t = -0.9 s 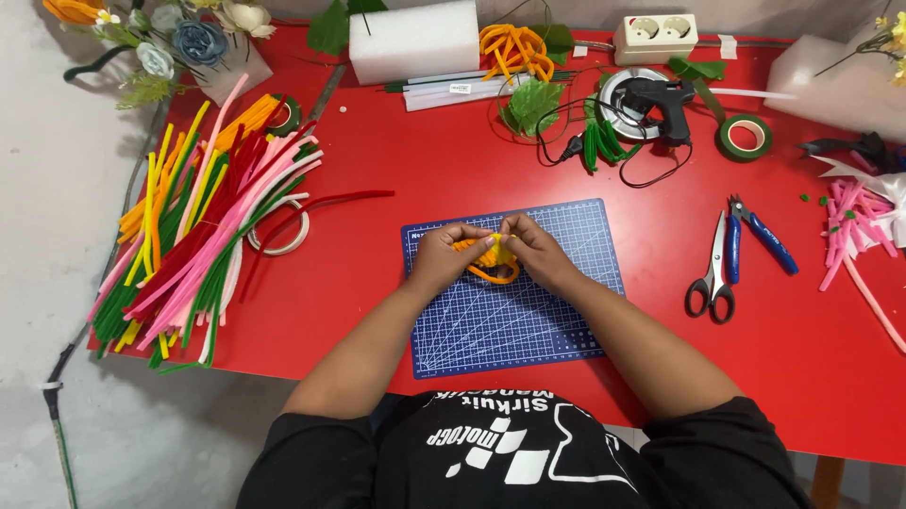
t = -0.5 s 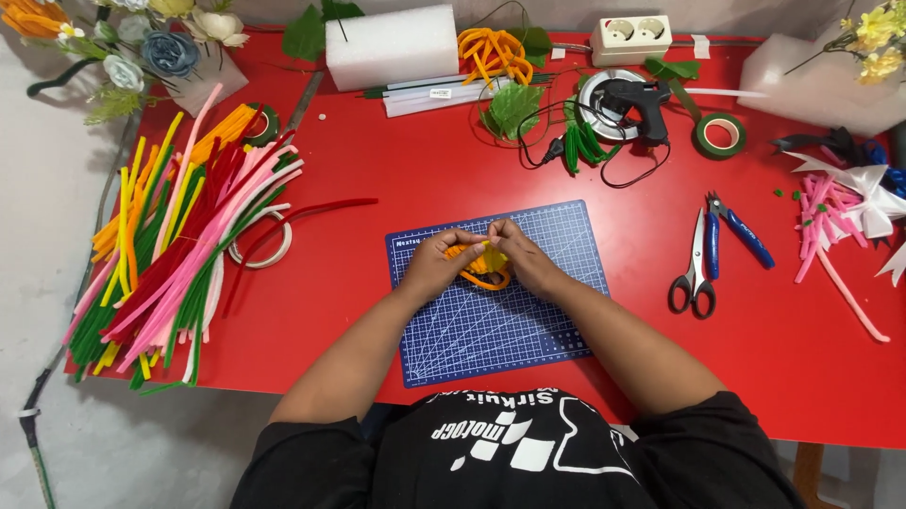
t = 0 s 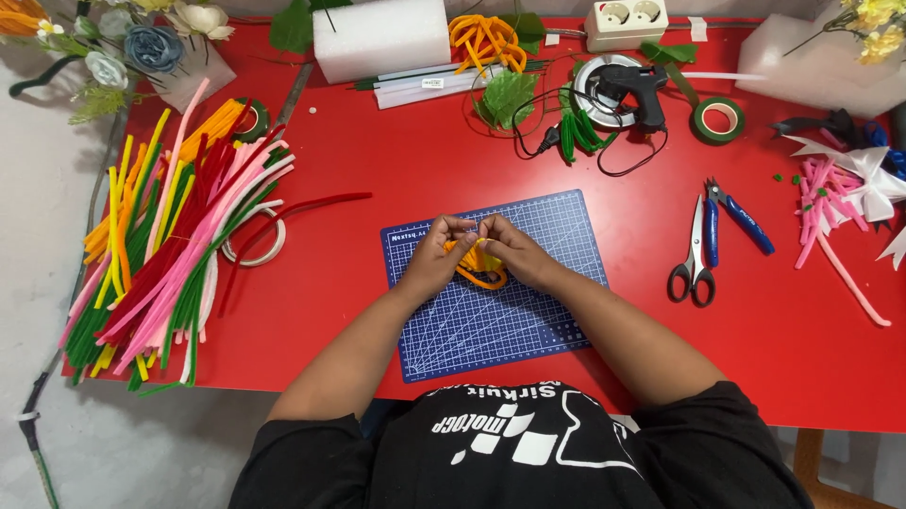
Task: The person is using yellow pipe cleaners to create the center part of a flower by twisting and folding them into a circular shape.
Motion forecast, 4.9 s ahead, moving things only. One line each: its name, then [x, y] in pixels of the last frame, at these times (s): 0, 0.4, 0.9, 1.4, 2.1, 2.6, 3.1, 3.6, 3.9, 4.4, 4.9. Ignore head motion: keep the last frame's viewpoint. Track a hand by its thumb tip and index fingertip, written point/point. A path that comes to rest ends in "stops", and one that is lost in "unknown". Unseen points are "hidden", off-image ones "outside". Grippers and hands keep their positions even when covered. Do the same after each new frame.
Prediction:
yellow and orange pipe cleaner flower piece: [480, 262] [477, 259] [477, 262] [481, 258] [480, 259] [481, 262] [477, 250] [479, 225] [484, 229] [475, 255] [476, 255]
left hand: [475, 235]/[473, 225] [468, 232]/[468, 221] [470, 241]/[460, 215] [467, 231]/[458, 215] [470, 233]/[459, 216] [475, 237]/[465, 221] [458, 219]/[450, 212] [469, 236]/[459, 207] [471, 232]/[466, 209] [478, 242]/[472, 214] [479, 239]/[477, 221]
right hand: [484, 244]/[479, 238] [484, 239]/[477, 235] [476, 244]/[470, 239] [489, 233]/[483, 235] [478, 237]/[473, 238] [484, 235]/[478, 238] [487, 230]/[478, 220] [499, 222]/[493, 200] [506, 211]/[496, 202] [492, 234]/[481, 214] [490, 235]/[495, 214]

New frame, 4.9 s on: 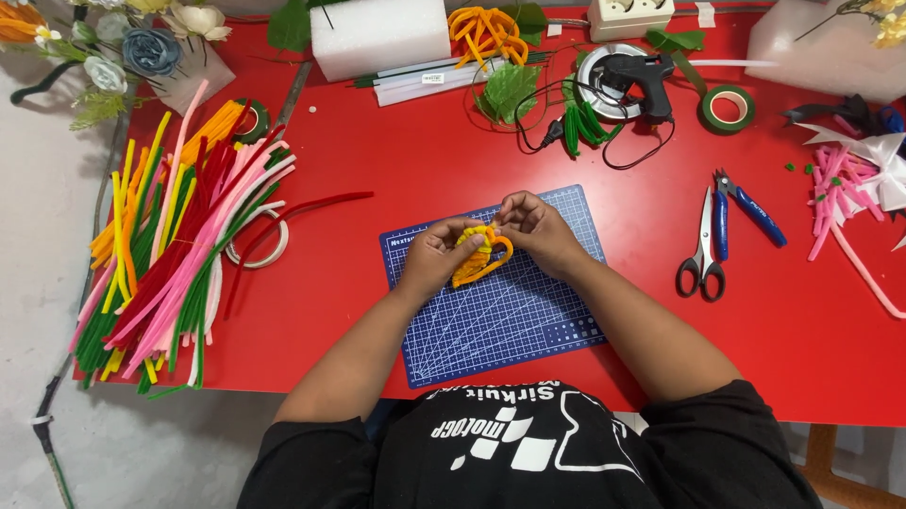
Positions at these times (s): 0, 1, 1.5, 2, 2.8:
left hand: [483, 238]/[480, 219] [481, 244]/[477, 227] [482, 248]/[479, 234] [482, 246]/[477, 234] [486, 250]/[486, 240]

